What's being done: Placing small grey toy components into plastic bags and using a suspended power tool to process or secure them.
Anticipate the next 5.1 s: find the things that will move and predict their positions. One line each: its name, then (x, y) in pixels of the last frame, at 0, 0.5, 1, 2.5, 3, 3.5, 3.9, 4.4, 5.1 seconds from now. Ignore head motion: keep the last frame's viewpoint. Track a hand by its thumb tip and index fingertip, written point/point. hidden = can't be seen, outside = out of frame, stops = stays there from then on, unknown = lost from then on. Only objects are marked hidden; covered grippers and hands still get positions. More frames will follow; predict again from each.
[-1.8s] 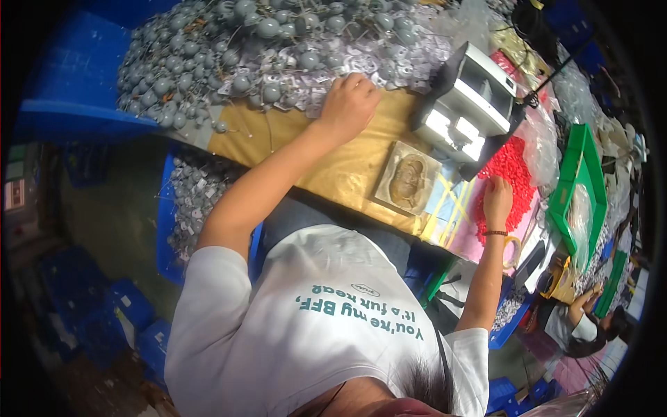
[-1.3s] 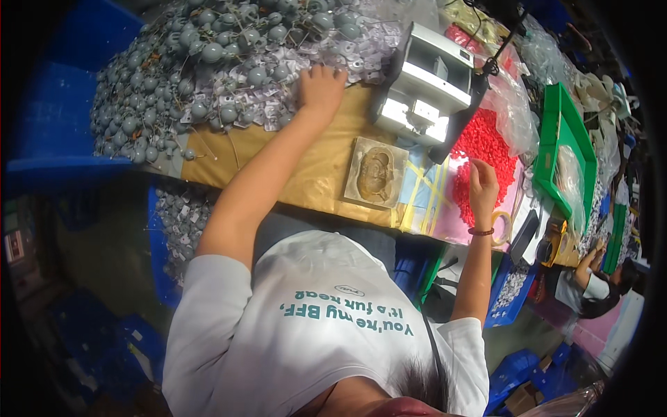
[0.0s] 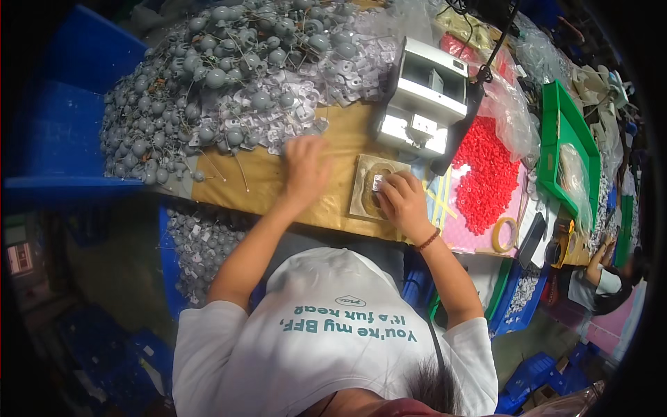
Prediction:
grey ball toy part with cords: hidden hidden (319, 163) (327, 211) (358, 199) (366, 190) (370, 185) stops
left hand: (329, 160)/(328, 145) (307, 138)/(296, 134) (317, 124)/(323, 128) (349, 160)/(353, 177) (368, 208)/(361, 186) (367, 199)/(369, 177) (367, 195)/(378, 178) stops
right hand: (382, 195)/(383, 187) (388, 192)/(394, 174) (369, 174)/(369, 163) (358, 193)/(354, 178) (389, 203)/(381, 190) (389, 201)/(387, 192) (389, 204)/(386, 194) (418, 199)/(416, 180) (401, 180)/(401, 175)

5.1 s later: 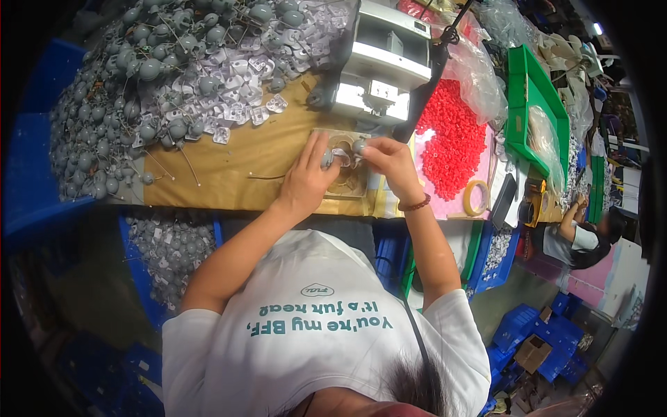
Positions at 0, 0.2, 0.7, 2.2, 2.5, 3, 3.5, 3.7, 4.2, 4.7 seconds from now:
black electric screwdriver: (424, 92) (424, 92) (424, 92) (419, 100) (417, 109) (417, 143) (409, 125) (448, 112) (424, 94) (424, 94)
grey ball toy part with cords: (328, 158) (331, 157) (340, 150) (344, 152) (344, 150) (343, 154) (342, 150) (344, 150) (344, 156) (300, 169)
small white plastic plate: (341, 157) (341, 162) (341, 165) (345, 161) (345, 161) (344, 161) (344, 161) (344, 161) (346, 168) (312, 176)
left hand: (321, 171)/(340, 157) (322, 173)/(335, 163) (332, 170)/(339, 151) (338, 165)/(341, 147) (339, 164)/(342, 146) (336, 163)/(341, 149) (338, 163)/(340, 144) (339, 163)/(339, 143) (338, 167)/(339, 151) (301, 177)/(291, 157)
right hand: (361, 153)/(360, 147) (343, 159)/(354, 153) (339, 157)/(355, 138) (366, 111)/(387, 78) (360, 119)/(381, 92) (349, 147)/(362, 135) (360, 133)/(373, 120) (425, 101)/(431, 99) (351, 144)/(348, 140) (369, 125)/(356, 119)

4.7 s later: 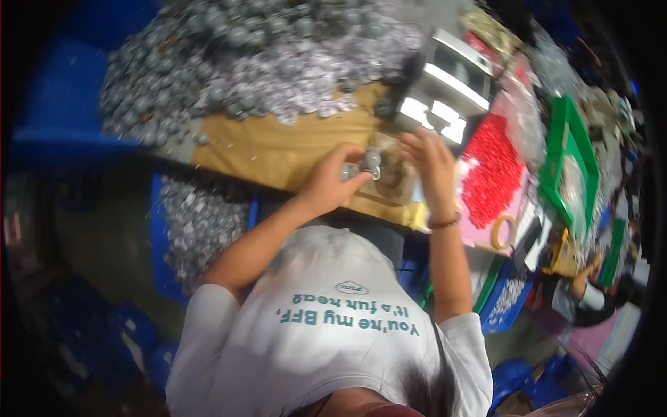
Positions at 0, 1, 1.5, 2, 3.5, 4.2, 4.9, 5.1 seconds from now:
grey ball toy part with cords: hidden hidden hidden hidden (373, 185) (381, 168) (387, 164) (385, 164)
small white plastic plate: hidden (348, 101) (391, 151) (393, 166) (400, 162) stops
tiny red plastic piece: hidden hidden (478, 166) hidden (395, 168) hidden hidden hidden
left hand: (360, 172)/(355, 152) (337, 113)/(344, 104) (387, 161)/(390, 142) (386, 178)/(388, 160) (378, 195)/(374, 172) (382, 178)/(385, 156) (379, 175)/(391, 157) (381, 175)/(391, 158)
right hand: (429, 139)/(418, 132) (470, 170)/(469, 168) (477, 175)/(475, 169) (402, 172)/(408, 170) (401, 187)/(398, 180) (399, 187)/(397, 176) (391, 188)/(392, 180) (392, 190)/(395, 185)

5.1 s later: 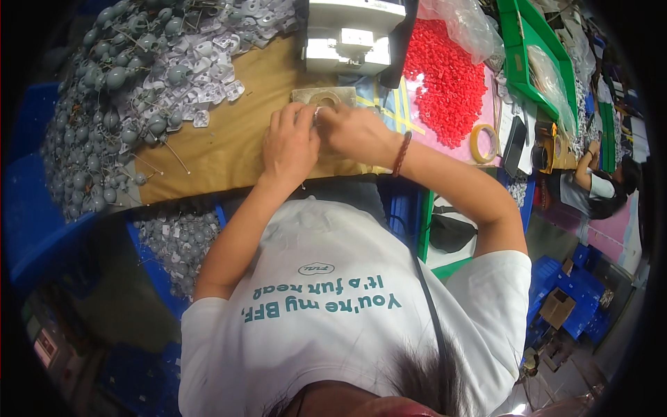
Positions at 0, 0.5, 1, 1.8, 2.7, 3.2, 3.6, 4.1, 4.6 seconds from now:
black electric screwdriver: (401, 44) (401, 44) (401, 44) (401, 44) (457, 30) outside (385, 31) (396, 66) (400, 82)
grey ball toy part with cords: (314, 119) (309, 120) (310, 120) (312, 117) (328, 106) stops
left hand: (312, 132)/(314, 110) (306, 137)/(325, 116) (307, 135)/(325, 116) (309, 136)/(322, 121) (324, 123)/(325, 103) stops
right hand: (333, 142)/(335, 135) (369, 124)/(356, 104) (369, 107)/(369, 90) (333, 114)/(326, 88) (417, 23)/(439, 9) outside (326, 63)/(346, 21) (329, 90)/(344, 54) (330, 96)/(336, 83)

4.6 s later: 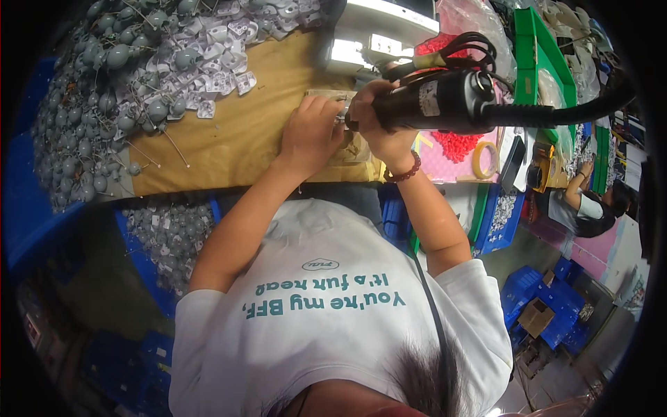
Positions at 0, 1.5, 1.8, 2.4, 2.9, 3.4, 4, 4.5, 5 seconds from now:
black electric screwdriver: (427, 102) (410, 73) (458, 69) (428, 49) stops
grey ball toy part with cords: (343, 113) (335, 115) (344, 110) (344, 118) (349, 115) (148, 207) hidden hidden hidden
small white plastic plate: (342, 119) hidden (342, 123) (345, 128) (344, 126) (157, 210) hidden hidden hidden
left hand: (337, 128)/(341, 110) (339, 131)/(342, 96) (340, 126)/(336, 102) (340, 131)/(339, 113) (341, 131)/(341, 114) (165, 213)/(154, 204) (189, 134)/(182, 118) (257, 136)/(259, 125) (324, 141)/(326, 124)
right hand: (354, 106)/(363, 94) (346, 89)/(359, 79) (433, 58)/(444, 59) (349, 101)/(348, 99) (371, 81)/(361, 85) (379, 108)/(372, 95) (429, 92)/(429, 84) (431, 91)/(430, 87) (436, 91)/(437, 87)

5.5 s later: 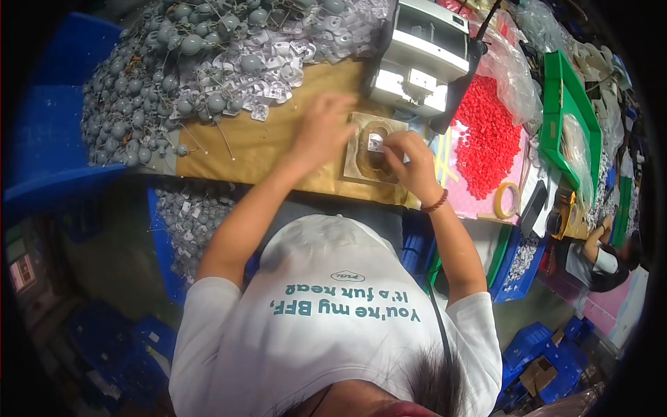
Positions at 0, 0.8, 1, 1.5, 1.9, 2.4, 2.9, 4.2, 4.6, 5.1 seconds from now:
black electric screwdriver: (461, 89) (461, 89) (461, 89) (461, 89) (461, 89) (461, 89) (461, 89) (461, 89) (460, 85) (520, 83)
grey ball toy part with cords: (250, 64) (249, 61) (291, 83) (349, 161) (360, 169) (368, 146) (365, 146) (381, 134) (383, 138) (382, 140)
left hand: (350, 127)/(349, 100) (264, 70)/(261, 39) (287, 106)/(302, 65) (357, 169)/(360, 150) (366, 178)/(369, 161) (358, 166)/(377, 143) (360, 162)/(377, 144) (372, 152)/(379, 135) stops
right hand: (389, 149)/(391, 143) (396, 144)/(399, 126) (383, 140)/(388, 112) (391, 157)/(386, 148) (382, 160)/(376, 146) (387, 170)/(378, 152) (411, 163)/(414, 149) (384, 144)/(390, 120) (460, 88)/(468, 81) (471, 66)/(500, 51)

